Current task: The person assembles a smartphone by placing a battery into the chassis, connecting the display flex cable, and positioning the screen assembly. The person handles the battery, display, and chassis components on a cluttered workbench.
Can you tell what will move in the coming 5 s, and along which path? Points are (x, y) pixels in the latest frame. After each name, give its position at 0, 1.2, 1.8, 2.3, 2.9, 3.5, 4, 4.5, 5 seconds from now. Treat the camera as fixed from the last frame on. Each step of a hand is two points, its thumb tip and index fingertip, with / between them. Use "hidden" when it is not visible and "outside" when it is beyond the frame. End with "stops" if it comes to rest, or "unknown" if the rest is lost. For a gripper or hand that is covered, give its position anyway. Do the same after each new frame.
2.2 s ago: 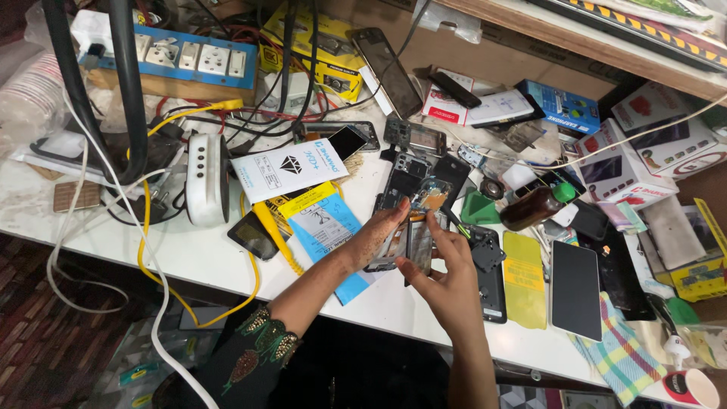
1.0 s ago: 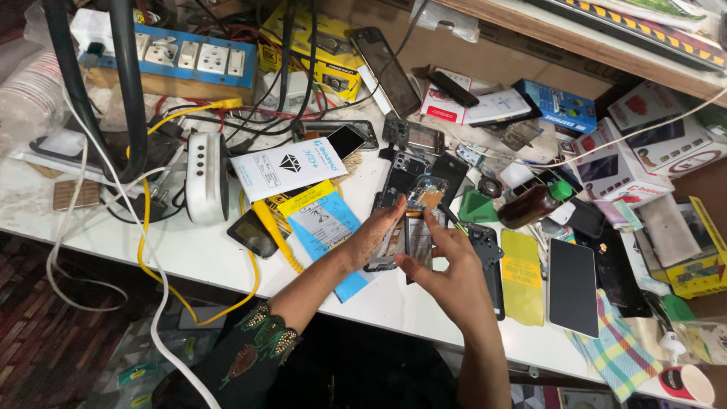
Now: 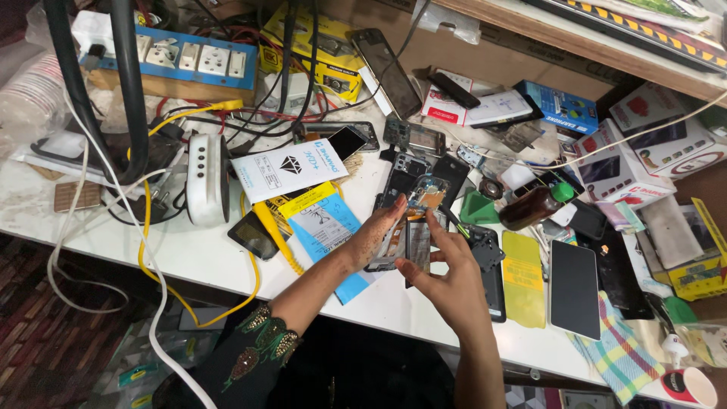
phone battery: (418, 244) (418, 240) (412, 239) (411, 239) (407, 234) (400, 229) (396, 223) (388, 221) (387, 220)
left hand: (399, 196)/(430, 212) (400, 194)/(430, 210) (392, 187)/(428, 200) (394, 188)/(427, 202) (392, 186)/(426, 200) (379, 177)/(420, 190) (373, 174)/(414, 189) (365, 172)/(406, 184) (364, 172)/(407, 186)
right hand: (397, 266)/(429, 213) (402, 262)/(428, 216) (391, 256)/(432, 213) (386, 255)/(425, 207) (383, 250)/(422, 204) (374, 234)/(416, 218) (372, 229)/(416, 217) (369, 256)/(400, 219) (388, 252)/(398, 219)

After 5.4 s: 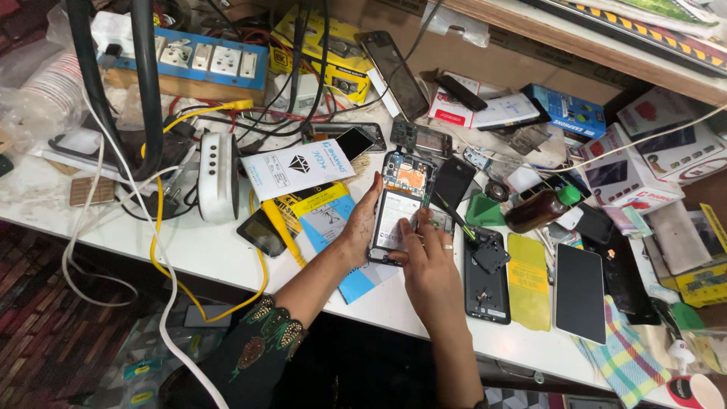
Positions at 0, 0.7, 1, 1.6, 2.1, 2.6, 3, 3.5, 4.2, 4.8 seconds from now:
smartphone chassis with display: (401, 209) (399, 209) (400, 210) (400, 209) (400, 209) (401, 210) (393, 207) (398, 204) (397, 194) (399, 204)
left hand: (375, 174)/(416, 189) (375, 173)/(417, 189) (375, 173)/(417, 188) (398, 190)/(414, 199) (397, 209)/(417, 210) (391, 202)/(407, 209) (385, 181)/(409, 192) (375, 173)/(413, 189) (391, 203)/(391, 170) (392, 195)/(398, 175)
right hand: (396, 251)/(404, 221) (396, 250)/(408, 229) (413, 237)/(422, 222) (404, 234)/(415, 190) (405, 237)/(411, 197) (401, 232)/(415, 201) (393, 234)/(413, 215) (373, 243)/(407, 205) (404, 223)/(404, 202) (463, 219)/(465, 211)

